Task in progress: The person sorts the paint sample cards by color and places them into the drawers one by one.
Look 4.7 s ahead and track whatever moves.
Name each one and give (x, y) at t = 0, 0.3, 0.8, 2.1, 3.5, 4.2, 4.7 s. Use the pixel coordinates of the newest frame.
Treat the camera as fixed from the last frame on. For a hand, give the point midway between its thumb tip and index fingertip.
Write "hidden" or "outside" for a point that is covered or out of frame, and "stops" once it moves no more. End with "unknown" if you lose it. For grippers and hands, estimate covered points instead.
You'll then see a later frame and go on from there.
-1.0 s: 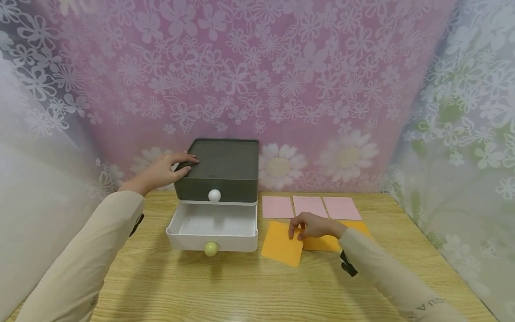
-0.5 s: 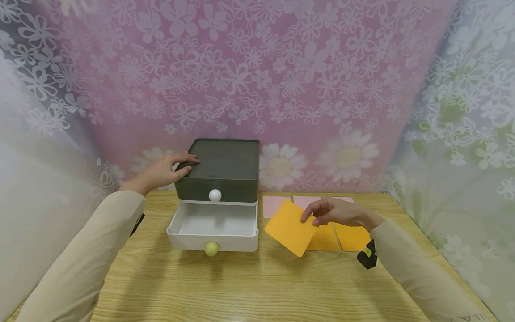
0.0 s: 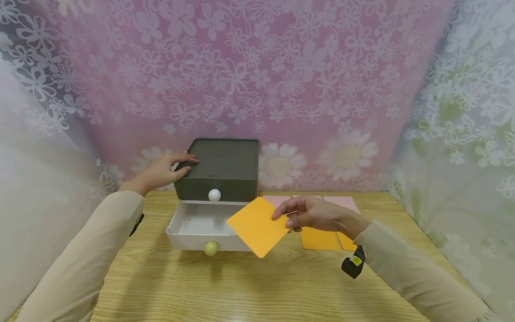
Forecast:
orange paint sample card: (259, 227) (229, 225) (220, 220) stops
right hand: (286, 222) (254, 223) (235, 220) (245, 208) (321, 229) (329, 230) (337, 234)

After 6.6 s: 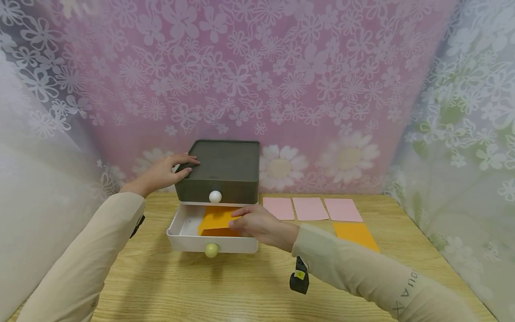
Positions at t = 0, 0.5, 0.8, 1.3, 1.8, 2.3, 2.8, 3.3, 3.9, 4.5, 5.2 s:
right hand: (235, 220) (229, 222) (229, 223) (235, 218) (261, 209) (320, 212) (351, 227) (354, 233) (355, 234) (365, 236) (366, 233)

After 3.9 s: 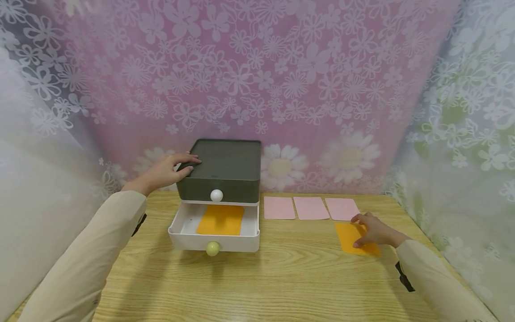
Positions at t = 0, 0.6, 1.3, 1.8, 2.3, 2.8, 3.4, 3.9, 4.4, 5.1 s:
orange paint sample card: (357, 239) (359, 241) (357, 243) (339, 223) (309, 227) (271, 231) (230, 229) (224, 219) (219, 220) (219, 220)
right hand: (356, 234) (366, 236) (367, 233) (355, 219) (327, 223) (292, 228) (250, 228) (238, 219) stops

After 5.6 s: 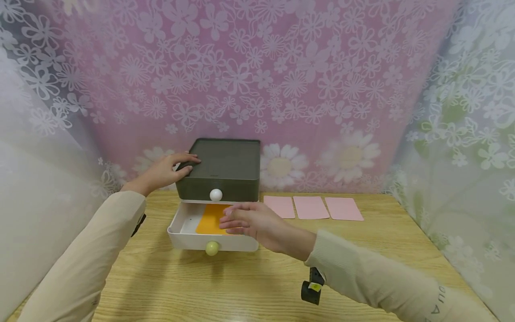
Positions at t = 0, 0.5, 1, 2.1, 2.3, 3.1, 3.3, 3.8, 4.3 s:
white drawer with green knob: (214, 228) (214, 228) (214, 228) (220, 210) stops
green drawer with dark knob: hidden hidden hidden (218, 228) (218, 228) (218, 228) (221, 229) (220, 234) (217, 246)
right hand: (231, 215) (219, 257) (214, 249) (222, 217) (222, 217) (222, 236) (222, 234) (219, 244) (214, 266)

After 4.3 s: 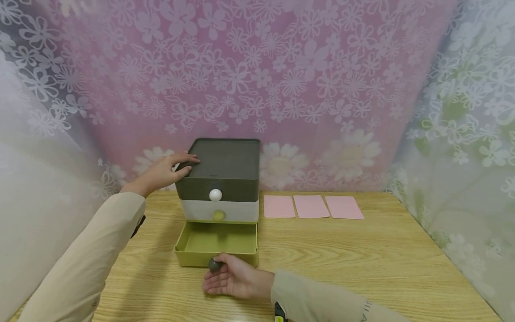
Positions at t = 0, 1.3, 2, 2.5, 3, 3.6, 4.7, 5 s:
right hand: (215, 266) (259, 226) (289, 208) (285, 208) (285, 208) (280, 207) (283, 206) (286, 203)

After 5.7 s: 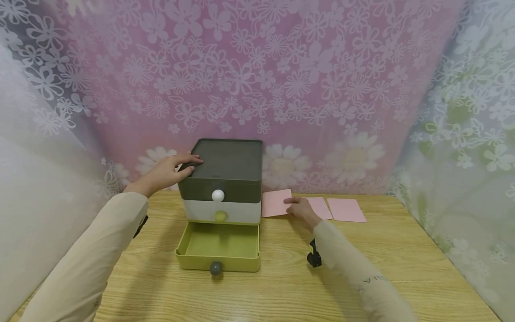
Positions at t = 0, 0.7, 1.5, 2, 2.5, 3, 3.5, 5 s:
pink paint sample card: (277, 203) (285, 219) (249, 254) (226, 246) (223, 240) stops
right hand: (290, 206) (302, 221) (272, 252) (245, 246) (236, 242) (237, 244) (240, 240) (328, 207)

